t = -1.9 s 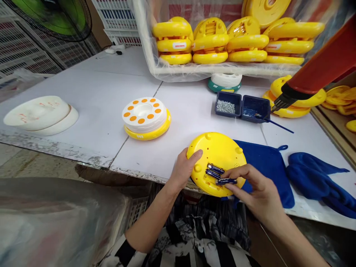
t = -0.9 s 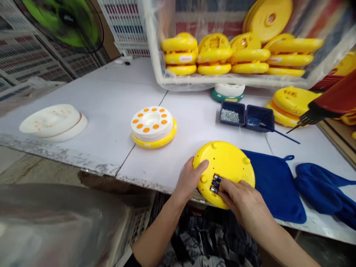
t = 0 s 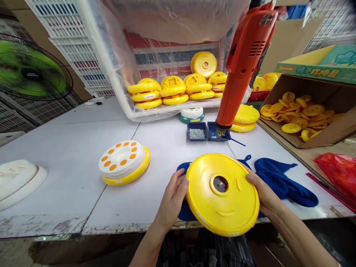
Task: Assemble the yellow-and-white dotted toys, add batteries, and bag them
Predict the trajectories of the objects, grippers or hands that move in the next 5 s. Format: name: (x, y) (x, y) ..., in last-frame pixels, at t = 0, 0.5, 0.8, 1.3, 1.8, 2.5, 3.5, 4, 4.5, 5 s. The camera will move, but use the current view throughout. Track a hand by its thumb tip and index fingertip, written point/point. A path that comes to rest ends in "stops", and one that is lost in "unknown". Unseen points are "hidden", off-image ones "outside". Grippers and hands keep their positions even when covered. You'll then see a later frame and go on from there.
yellow round toy base: (222, 194) (208, 181) (205, 179) (202, 178) (203, 180) (203, 181) (201, 184) stops
thin blue brush: (236, 142) (236, 142) (237, 140) (240, 138) (243, 135) (254, 173) (228, 164) (227, 162) (253, 179) (265, 189)
left hand: (188, 180)/(188, 172) (188, 174)/(188, 174) (188, 175)/(189, 176) (188, 175)/(190, 177) stops
right hand: (242, 173)/(230, 159) (234, 139)/(235, 137) (230, 132)/(232, 134) (232, 130)/(232, 133) (256, 132)/(249, 135) (269, 163)/(268, 169) (242, 157)/(237, 162) (240, 158)/(236, 162) (269, 170)/(272, 175) (281, 182)/(281, 188)

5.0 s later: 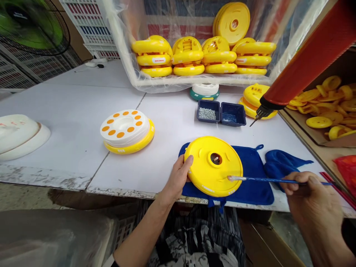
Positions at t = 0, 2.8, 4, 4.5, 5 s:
yellow round toy base: (214, 165) (221, 173) stops
thin blue brush: (275, 180) (252, 155) hidden (268, 111) (258, 115)
white toy top with orange dots: (14, 132) (133, 151) (153, 154) (179, 153) (187, 150)
left hand: (194, 157)/(195, 158) (110, 189)/(86, 193) (129, 186)/(113, 191) (153, 186)/(139, 181) (163, 184)/(151, 175)
right hand: (300, 177)/(297, 183) (268, 150)/(248, 156) unknown

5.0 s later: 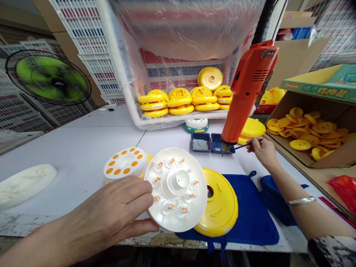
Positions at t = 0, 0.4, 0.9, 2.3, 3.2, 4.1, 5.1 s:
thin blue brush: (244, 145) (248, 154) stops
white toy top with orange dots: (176, 189) (191, 182) (210, 193) (206, 204) (202, 201) (213, 194) (216, 196)
left hand: (158, 222)/(148, 213) (177, 208)/(166, 197) (195, 233)/(183, 213) (170, 209)/(181, 193) (170, 203)/(175, 189) (199, 233)/(201, 201) (198, 171)/(195, 162)
right hand: (250, 138)/(248, 143) (260, 146)/(257, 149) (259, 187)/(260, 170) (233, 180)/(219, 175) (232, 183)/(217, 177) (244, 185)/(239, 175) (229, 195)/(224, 174)

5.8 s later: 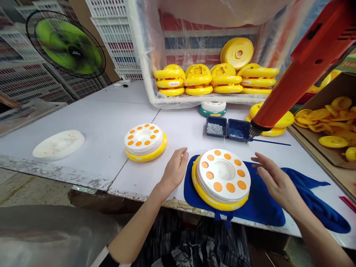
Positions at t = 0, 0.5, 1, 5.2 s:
yellow round toy base: (218, 199) (196, 169) (163, 122) (165, 123)
white toy top with orange dots: (224, 175) (203, 145) (165, 112) (163, 113)
left hand: (191, 155)/(191, 150) (172, 138)/(173, 150) unknown
right hand: (252, 169)/(249, 156) (223, 149)/(220, 142) (176, 115)/(177, 116) unknown

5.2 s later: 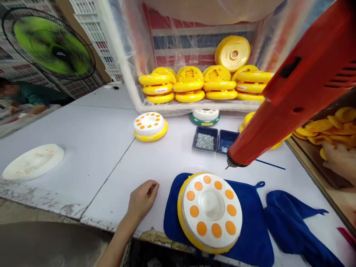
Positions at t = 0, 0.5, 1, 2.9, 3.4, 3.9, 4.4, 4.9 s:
small yellow round cap: hidden (226, 208) (212, 205) hidden hidden (214, 206) (214, 209) (213, 212)
red electric screwdriver: (295, 93) (295, 93) (295, 93) hidden hidden (336, 173) (329, 172) (327, 181)

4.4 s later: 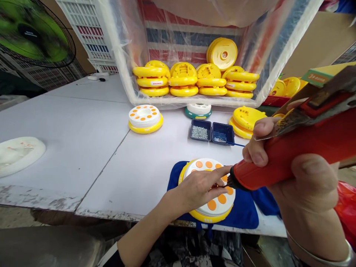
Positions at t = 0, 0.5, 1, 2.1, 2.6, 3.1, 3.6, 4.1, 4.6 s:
red electric screwdriver: (298, 145) (285, 152) (262, 149) (248, 142) (248, 144) (254, 141) (262, 135) (266, 140) (279, 143)
left hand: (229, 191)/(235, 169) (228, 191)/(223, 185) (209, 182)/(209, 174) (219, 193)/(213, 173) (219, 193)/(214, 172) (219, 192)/(214, 173) (212, 189)/(211, 175) (209, 183)/(212, 179) (219, 184)/(218, 185)
right hand: (293, 158)/(295, 121) (293, 157)/(295, 129) (262, 156)/(272, 132) (228, 158)/(232, 133) (227, 161)/(224, 149) (224, 164)/(231, 137) (250, 151)/(252, 123) (246, 160)/(252, 133) (270, 160)/(268, 125)

